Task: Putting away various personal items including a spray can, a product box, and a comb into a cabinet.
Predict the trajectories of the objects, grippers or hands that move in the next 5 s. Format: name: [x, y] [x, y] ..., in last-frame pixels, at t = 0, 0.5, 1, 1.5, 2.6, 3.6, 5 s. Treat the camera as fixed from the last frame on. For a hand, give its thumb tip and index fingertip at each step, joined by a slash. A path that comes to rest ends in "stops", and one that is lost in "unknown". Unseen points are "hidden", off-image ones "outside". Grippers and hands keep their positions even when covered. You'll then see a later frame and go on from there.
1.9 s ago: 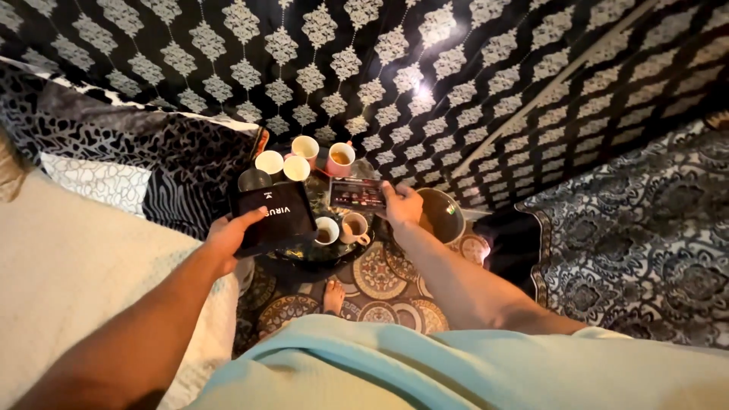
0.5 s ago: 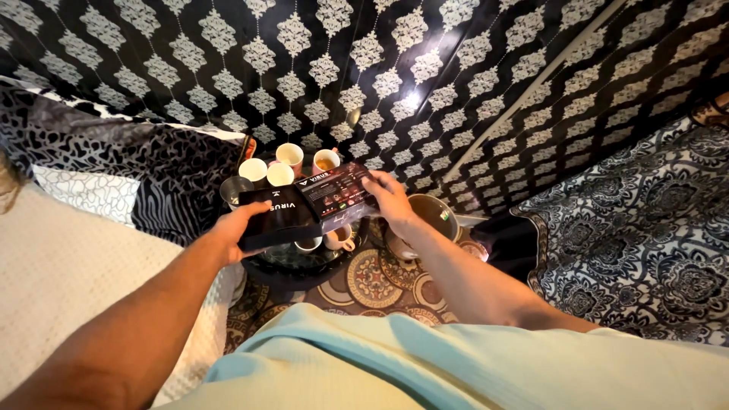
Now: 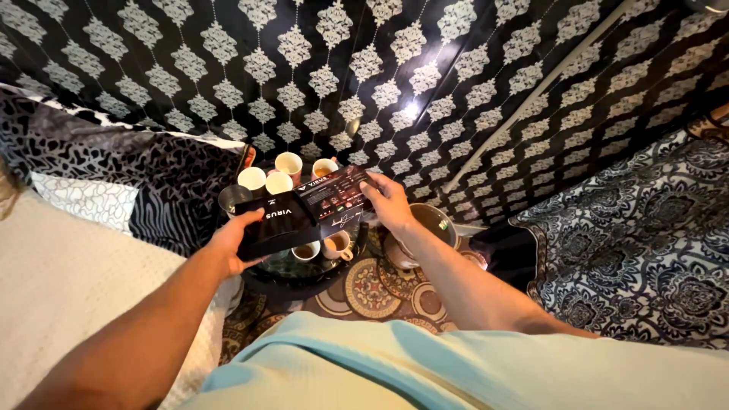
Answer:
black VIRUS case: [275, 222] [275, 218] [276, 214] [274, 212] [286, 208] hidden hidden
black and red VIRUS product box: [337, 198] [339, 193] [340, 190] [336, 187] [347, 189] [304, 210] outside
left hand: [261, 211]/[265, 220] [261, 207]/[267, 214] [262, 204]/[265, 211] [258, 205]/[260, 209] [278, 196]/[285, 202] [251, 181]/[295, 202] outside
right hand: [364, 185]/[359, 177] [364, 176]/[361, 166] [366, 175]/[364, 164] [364, 173]/[362, 159] [389, 160]/[376, 159] [339, 171]/[311, 177] outside

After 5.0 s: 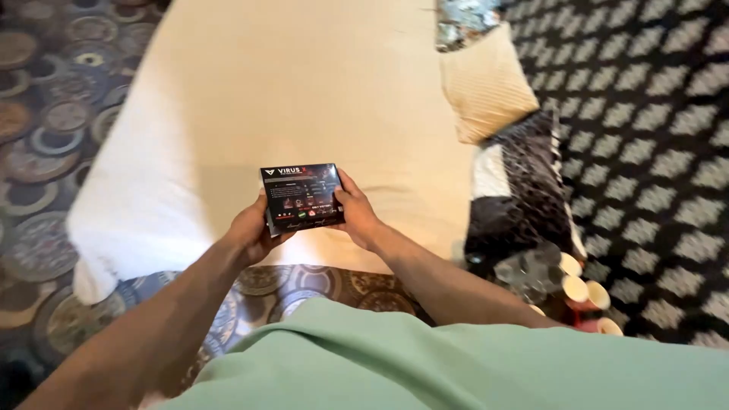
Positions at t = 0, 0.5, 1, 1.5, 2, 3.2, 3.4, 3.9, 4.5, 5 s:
black and red VIRUS product box: [302, 197] [119, 171] outside outside outside outside outside outside outside outside
left hand: [261, 190]/[288, 198] [63, 169]/[103, 172] outside outside outside outside outside outside outside outside
right hand: [338, 189]/[335, 169] [154, 142]/[153, 138] outside outside outside outside outside outside outside outside

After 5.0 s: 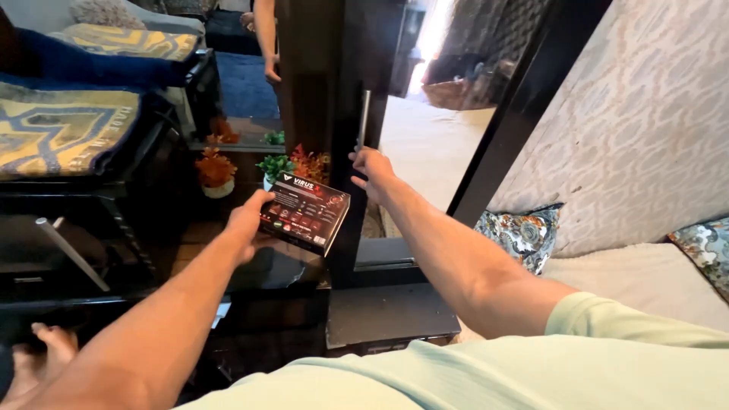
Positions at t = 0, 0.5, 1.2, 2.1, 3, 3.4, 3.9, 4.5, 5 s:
black and red VIRUS product box: [304, 213] [277, 259] [343, 310] [375, 141] [464, 55] [482, 39] [465, 31] [461, 22] hidden
mirrored cabinet door: [444, 131] [440, 181] [671, 139] stops
left hand: [269, 195]/[275, 207] [245, 242]/[254, 252] [304, 300]/[314, 302] [340, 147]/[348, 152] [436, 45]/[430, 60] [462, 42]/[447, 37] [451, 38]/[440, 36] [449, 58]/[444, 54] [431, 259]/[427, 256]
right hand: [354, 160]/[352, 147] [332, 253]/[333, 230] [393, 306]/[388, 295] [427, 156]/[422, 141] [519, 69]/[509, 71] [523, 51]/[528, 59] [488, 58]/[512, 42] [457, 68]/[466, 54] [435, 267]/[430, 261]

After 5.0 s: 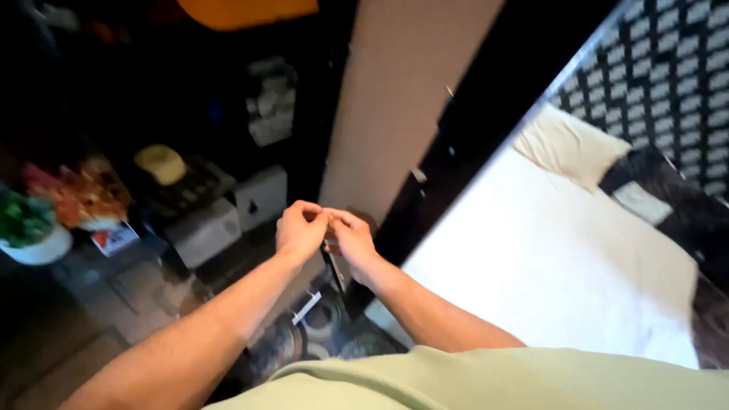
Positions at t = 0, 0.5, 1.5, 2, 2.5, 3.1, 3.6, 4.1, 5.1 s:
mirrored cabinet door: [439, 125] [399, 179] [276, 146] [232, 124] [242, 159] hidden hidden hidden hidden
left hand: [323, 212]/[317, 210] [402, 257]/[399, 259] [216, 252]/[217, 247] [120, 227]/[129, 227] [260, 269]/[263, 282] [546, 371]/[542, 379] outside outside outside
right hand: [330, 217]/[321, 214] [424, 266]/[415, 265] [243, 241]/[230, 240] [144, 180]/[144, 184] [270, 260]/[259, 281] [539, 369]/[526, 377] outside outside outside

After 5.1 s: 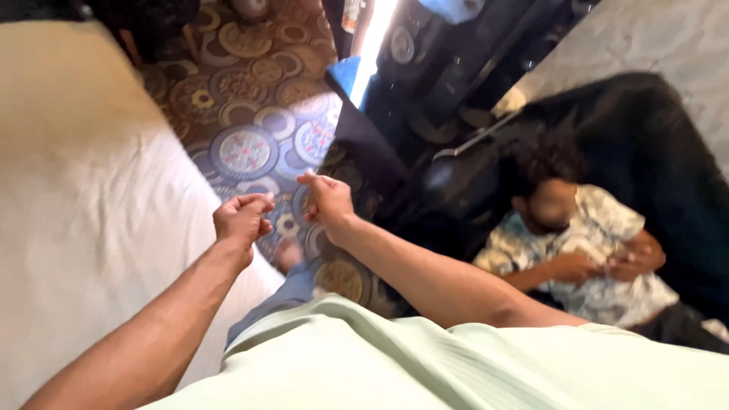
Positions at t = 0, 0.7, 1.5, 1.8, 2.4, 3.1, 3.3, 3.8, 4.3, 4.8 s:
left hand: [269, 195]/[264, 200] [252, 15]/[245, 13] outside outside outside outside outside outside outside outside
right hand: [307, 175]/[299, 181] outside/[261, 2] outside outside outside outside outside outside outside outside

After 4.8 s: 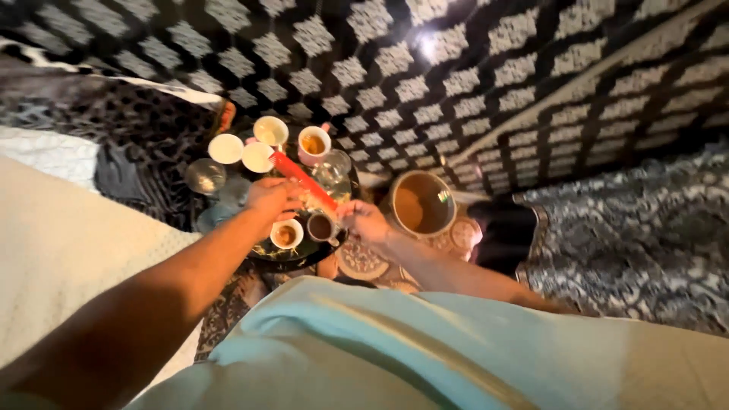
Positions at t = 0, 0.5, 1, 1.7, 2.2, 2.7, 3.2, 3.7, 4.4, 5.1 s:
red comb: [304, 182] [258, 251] outside outside outside outside hidden hidden hidden hidden
left hand: [295, 181]/[293, 184] [223, 280]/[225, 275] outside outside outside outside unknown
right hand: [342, 218]/[340, 213] [303, 232]/[298, 225] outside outside outside outside unknown

